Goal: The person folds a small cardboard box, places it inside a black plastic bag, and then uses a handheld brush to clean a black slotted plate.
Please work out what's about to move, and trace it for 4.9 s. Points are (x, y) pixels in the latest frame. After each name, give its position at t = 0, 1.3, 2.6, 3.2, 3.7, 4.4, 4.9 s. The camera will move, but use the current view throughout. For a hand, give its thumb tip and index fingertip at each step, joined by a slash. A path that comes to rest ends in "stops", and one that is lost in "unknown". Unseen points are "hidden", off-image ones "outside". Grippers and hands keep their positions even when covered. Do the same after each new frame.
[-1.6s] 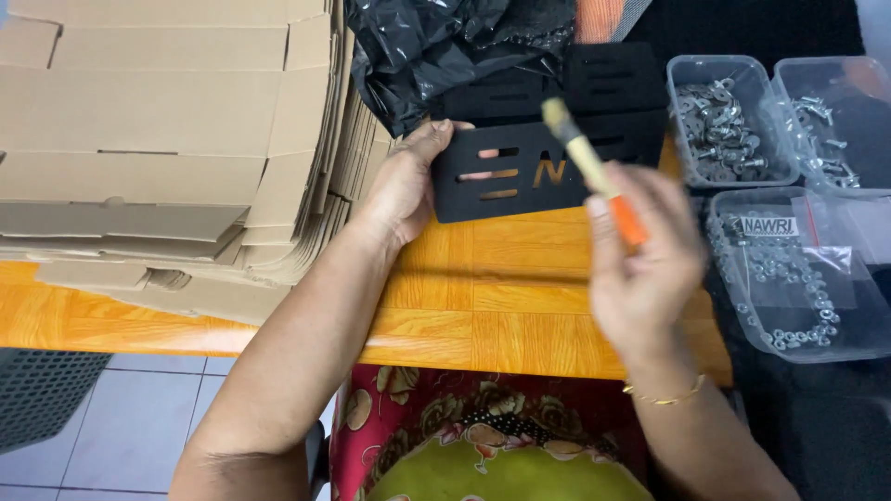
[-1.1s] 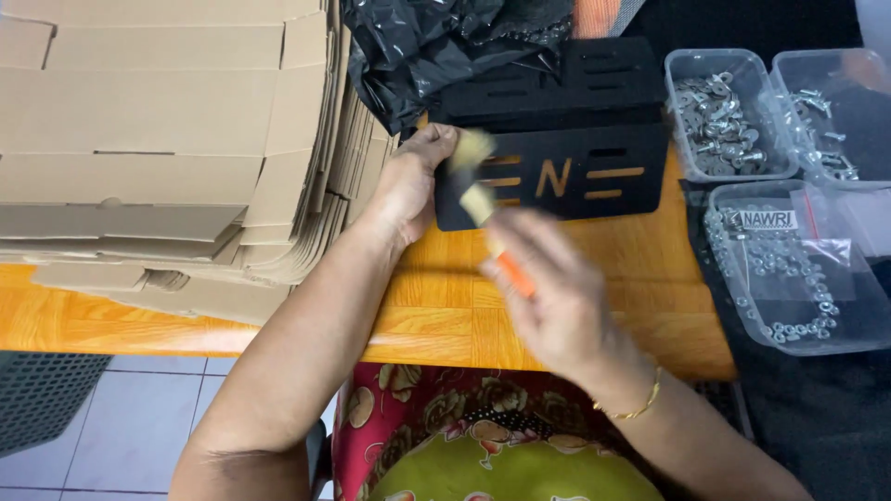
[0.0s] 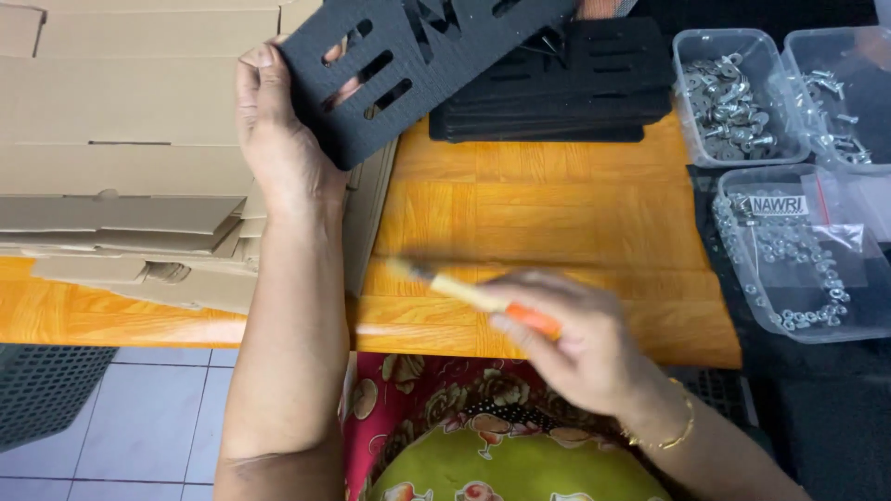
black slotted plate with N cutout: (429, 25) (524, 159) (532, 166) (525, 162) (520, 155) (509, 142) (518, 143)
brush with cream and orange handle: (471, 295) (541, 228) (595, 168) (453, 243) (505, 232) (588, 231) (500, 260)
left hand: (265, 48)/(283, 58) (422, 97)/(431, 109) (429, 104)/(448, 120) (417, 96)/(437, 113) (434, 97)/(443, 114) (414, 97)/(412, 113) (435, 100)/(441, 112)
right hand: (504, 316)/(492, 289) (580, 251)/(583, 229) (584, 212)/(588, 189) (477, 274)/(461, 248) (524, 272)/(516, 249) (605, 260)/(604, 241) (522, 297)/(511, 278)

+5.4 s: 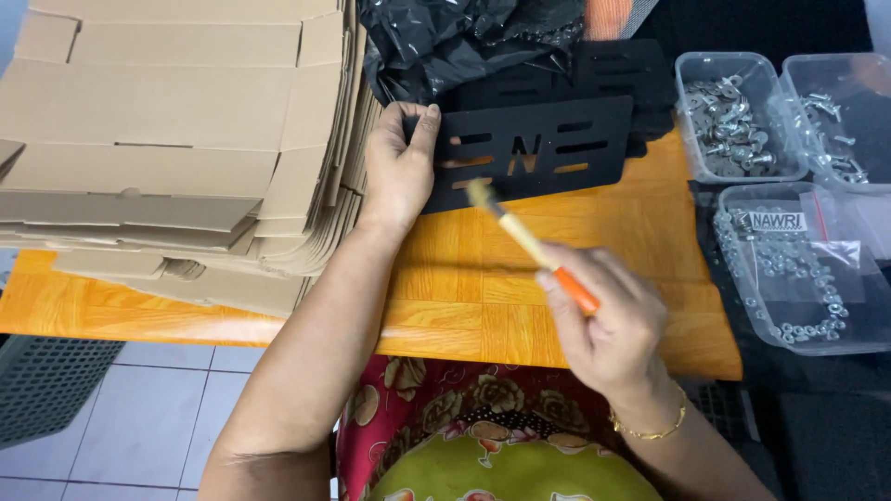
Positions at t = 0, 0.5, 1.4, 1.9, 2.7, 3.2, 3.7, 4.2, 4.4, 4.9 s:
black slotted plate with N cutout: (523, 153) (523, 154) (526, 161) (528, 159) (531, 159) (527, 155) (521, 151) (524, 151) (522, 150) (510, 118)
brush with cream and orange handle: (530, 245) (523, 227) (469, 250) (465, 243) (522, 236) (555, 210) (497, 253) (469, 292) (603, 227) (563, 254)
left hand: (447, 111)/(454, 123) (451, 114)/(455, 124) (423, 99)/(441, 127) (433, 101)/(443, 131) (434, 97)/(450, 123) (444, 112)/(443, 120) (441, 110)/(438, 120) (444, 110)/(437, 120) (442, 108)/(435, 118) (401, 85)/(397, 103)
right hand: (548, 282)/(543, 259) (529, 261)/(526, 235) (486, 274)/(473, 248) (477, 276)/(464, 245) (532, 259)/(522, 237) (572, 241)/(566, 216) (518, 275)/(510, 254) (494, 307)/(488, 285) (606, 253)/(606, 235) (579, 281)/(581, 257)

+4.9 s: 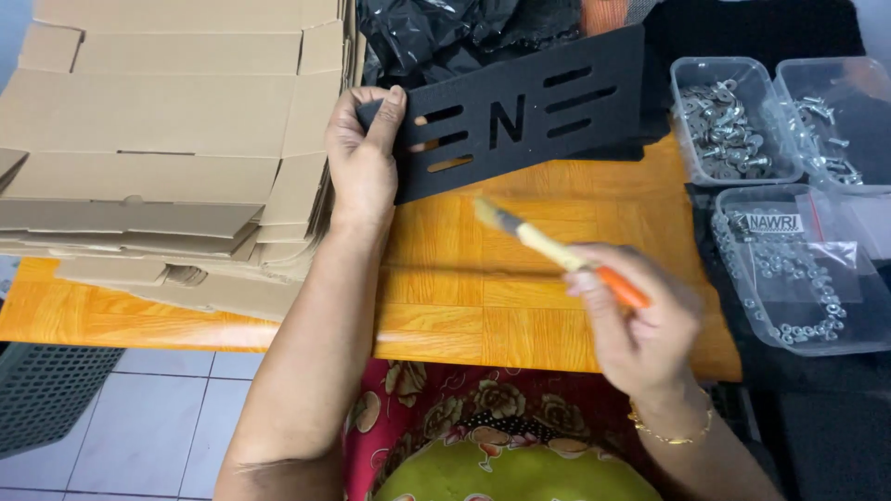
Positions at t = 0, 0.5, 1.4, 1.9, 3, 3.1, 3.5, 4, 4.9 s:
black slotted plate with N cutout: (507, 121) (512, 155) (514, 163) (557, 212) (575, 229) (573, 229) (557, 196) (513, 175) (513, 167)
brush with cream and orange handle: (560, 255) (723, 199) (691, 190) (660, 227) (711, 192) (645, 222) (615, 247) (631, 232) (683, 217)
left hand: (399, 90)/(395, 107) (425, 110)/(417, 123) (443, 126)/(427, 133) (477, 241)/(501, 240) (446, 251)/(495, 239) (455, 247)/(493, 231) (481, 187)/(470, 179) (436, 156)/(424, 145) (419, 127)/(410, 130)
right hand: (577, 281)/(578, 257) (723, 199)/(727, 188) (706, 197)/(713, 184) (702, 220)/(700, 215) (716, 177)/(726, 179) (692, 198)/(690, 192) (662, 281)/(674, 256) (662, 237)/(663, 223) (632, 252)/(672, 185)

